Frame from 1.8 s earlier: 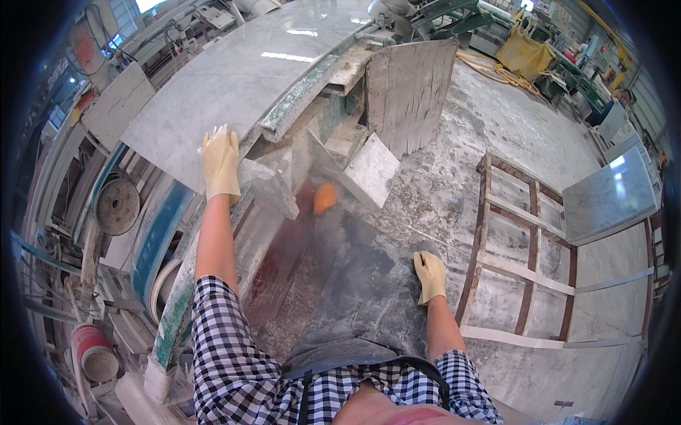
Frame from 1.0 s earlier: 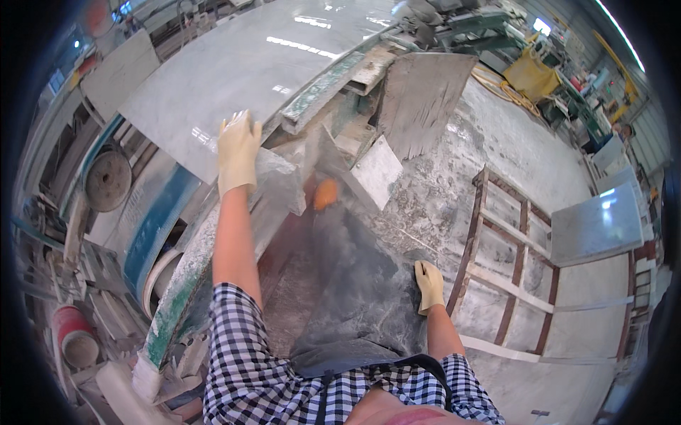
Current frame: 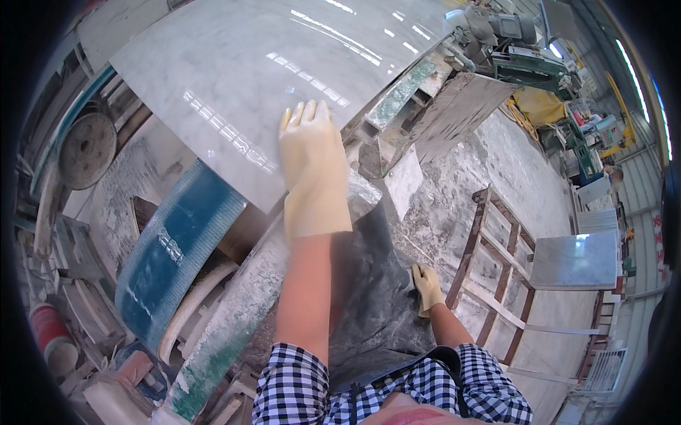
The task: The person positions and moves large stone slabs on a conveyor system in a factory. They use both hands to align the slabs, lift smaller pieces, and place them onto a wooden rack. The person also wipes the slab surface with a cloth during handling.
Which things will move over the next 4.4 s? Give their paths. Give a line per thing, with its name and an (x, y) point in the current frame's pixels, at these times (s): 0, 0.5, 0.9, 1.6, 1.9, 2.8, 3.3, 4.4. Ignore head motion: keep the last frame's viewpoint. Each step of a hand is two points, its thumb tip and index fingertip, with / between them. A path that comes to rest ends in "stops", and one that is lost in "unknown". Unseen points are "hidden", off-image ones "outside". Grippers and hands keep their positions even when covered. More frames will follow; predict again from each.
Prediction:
large polished grey marble slab: (271, 69) (290, 55) (278, 60) (280, 57) (274, 61) (302, 53) (308, 51) (311, 49)
left hand: (338, 129)/(320, 103) (323, 124)/(300, 98) (299, 124)/(268, 113) (170, 150)/(163, 138) (283, 103)/(274, 92) (311, 103)/(298, 86) (312, 104)/(300, 88) (317, 105)/(306, 99)
right hand: (413, 264)/(415, 271) (414, 266)/(415, 271) (422, 270)/(420, 269) stops

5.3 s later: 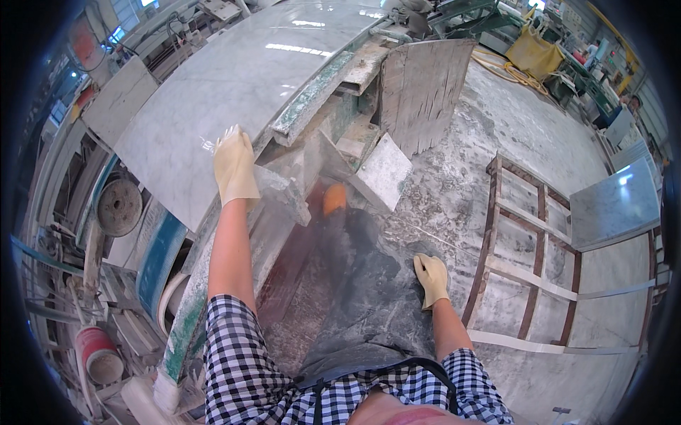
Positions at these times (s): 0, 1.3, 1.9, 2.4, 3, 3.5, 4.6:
large polished grey marble slab: (232, 93) (232, 94) (231, 96) (208, 113) (210, 121) (214, 111) (227, 98)

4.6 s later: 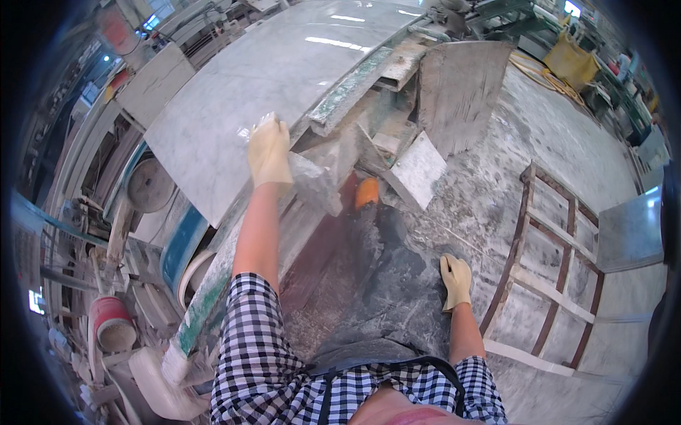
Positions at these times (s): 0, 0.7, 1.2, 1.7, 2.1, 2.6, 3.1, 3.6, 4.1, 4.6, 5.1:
large polished grey marble slab: (266, 87) (228, 114) (219, 125) (214, 128) (215, 128) (219, 125) (236, 110) (243, 103) (242, 104) (241, 101) (247, 96)
left hand: (282, 123)/(277, 123) (269, 163)/(250, 153) (280, 146)/(271, 137) (289, 138)/(279, 125) (286, 138)/(278, 126) (273, 144)/(258, 127) (263, 150)/(254, 143) (270, 135)/(261, 132) (271, 137)/(265, 133) (268, 137)/(262, 136) (265, 137)/(261, 135)
right hand: (445, 258)/(445, 257) (427, 241)/(430, 239) (426, 236)/(428, 231) (414, 232)/(418, 228) (414, 233)/(418, 230) (429, 246)/(434, 247) (434, 248)/(437, 253) (438, 252)/(441, 258) stops

